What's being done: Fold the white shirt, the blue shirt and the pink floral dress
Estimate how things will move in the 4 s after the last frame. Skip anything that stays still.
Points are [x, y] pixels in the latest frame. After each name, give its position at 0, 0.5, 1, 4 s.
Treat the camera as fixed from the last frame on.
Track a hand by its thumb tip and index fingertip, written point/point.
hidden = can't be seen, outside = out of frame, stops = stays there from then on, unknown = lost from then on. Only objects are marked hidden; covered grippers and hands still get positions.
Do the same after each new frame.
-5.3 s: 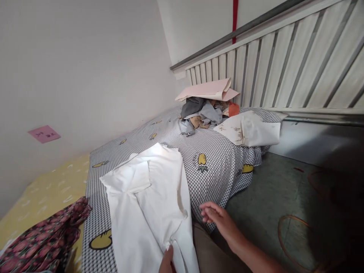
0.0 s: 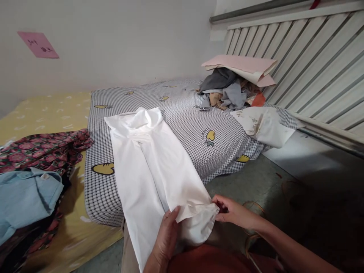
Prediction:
white shirt: [156, 178] [157, 179] [155, 176] [145, 150]
left hand: [179, 204]/[185, 204] [183, 206]/[187, 218] [184, 208]/[187, 223] [134, 145]/[138, 146]
right hand: [214, 218]/[214, 211] [220, 205]/[232, 214] [211, 208]/[206, 200] [157, 133]/[160, 127]

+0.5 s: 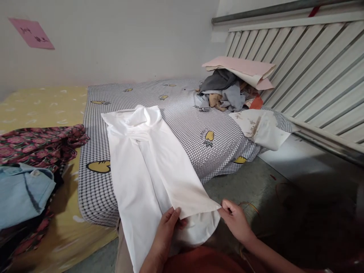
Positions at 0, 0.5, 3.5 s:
white shirt: [155, 178] [152, 176] [143, 148]
left hand: [181, 206]/[184, 218] [181, 208]/[184, 223] [132, 143]/[135, 144]
right hand: [217, 206]/[229, 215] [208, 209]/[203, 200] [156, 132]/[159, 126]

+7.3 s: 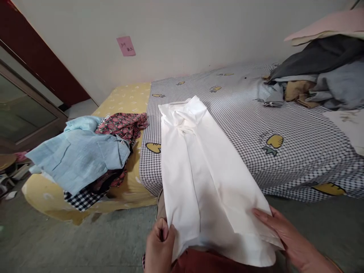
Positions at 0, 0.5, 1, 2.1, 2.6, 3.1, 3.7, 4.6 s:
white shirt: [205, 178] [206, 177] [203, 176] [195, 165] [193, 147] [193, 146] [193, 147] [190, 148]
left hand: [173, 223]/[161, 239] [172, 233]/[164, 240] [156, 229]/[158, 211] [176, 177]/[177, 181] [169, 148]/[166, 147] [162, 144]/[163, 146] [171, 140]/[163, 134] [181, 149]/[190, 138]

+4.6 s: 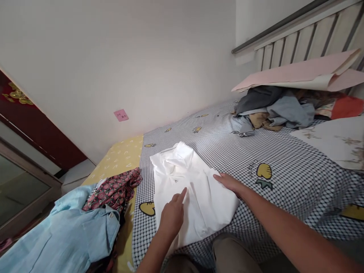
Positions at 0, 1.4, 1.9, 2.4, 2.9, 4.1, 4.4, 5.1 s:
left hand: [179, 206]/[186, 189] [182, 195]/[178, 184] [181, 196]/[178, 183] [187, 185]/[187, 181] [186, 184]/[187, 186] [197, 189]/[193, 178] [196, 189]/[194, 179] [170, 184]/[179, 181]
right hand: [212, 176]/[212, 179] [213, 177]/[211, 178] [212, 179]/[209, 177] [215, 177]/[209, 175] [214, 177]/[209, 171] [247, 207]/[232, 190] [237, 189]/[226, 177] [204, 186]/[201, 178]

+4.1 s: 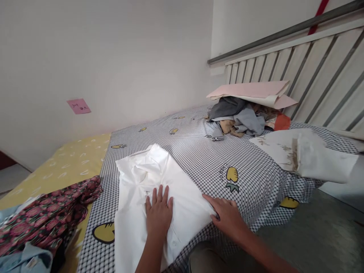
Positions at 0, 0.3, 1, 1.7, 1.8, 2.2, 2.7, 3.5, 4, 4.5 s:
white shirt: [159, 205] [160, 207] [160, 207] [160, 207] [160, 207] [160, 207] [161, 207] [156, 211] [157, 211] [159, 213]
left hand: [170, 199]/[167, 187] [169, 200]/[167, 187] [138, 198]/[150, 193] [143, 221]/[144, 209] unknown
right hand: [218, 214]/[204, 197] [210, 197]/[200, 185] [177, 195]/[175, 185] stops

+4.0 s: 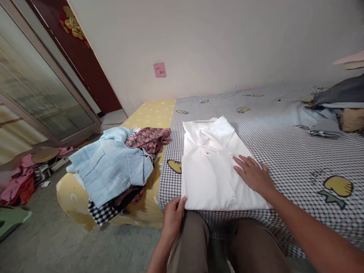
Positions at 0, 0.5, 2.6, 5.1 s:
white shirt: [218, 167] [215, 170] [210, 169] [215, 181]
left hand: [187, 195]/[182, 211] [178, 191]/[176, 202] [193, 158]/[193, 151] [184, 173]/[185, 176]
right hand: [236, 165]/[234, 158] [234, 165]/[232, 157] [228, 168]/[224, 159] [261, 182]/[248, 180]

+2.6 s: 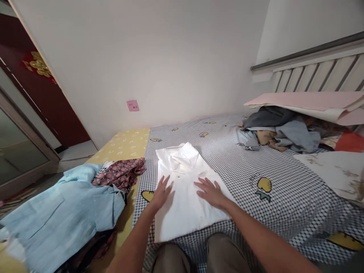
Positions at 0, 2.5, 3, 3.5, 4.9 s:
white shirt: [185, 193] [187, 205] [190, 225] [192, 222] [190, 202]
left hand: [168, 186]/[168, 178] [157, 204]/[161, 206] unknown
right hand: [198, 190]/[195, 181] [217, 197]/[212, 197] outside [220, 185]/[214, 183] [202, 168]/[201, 166]

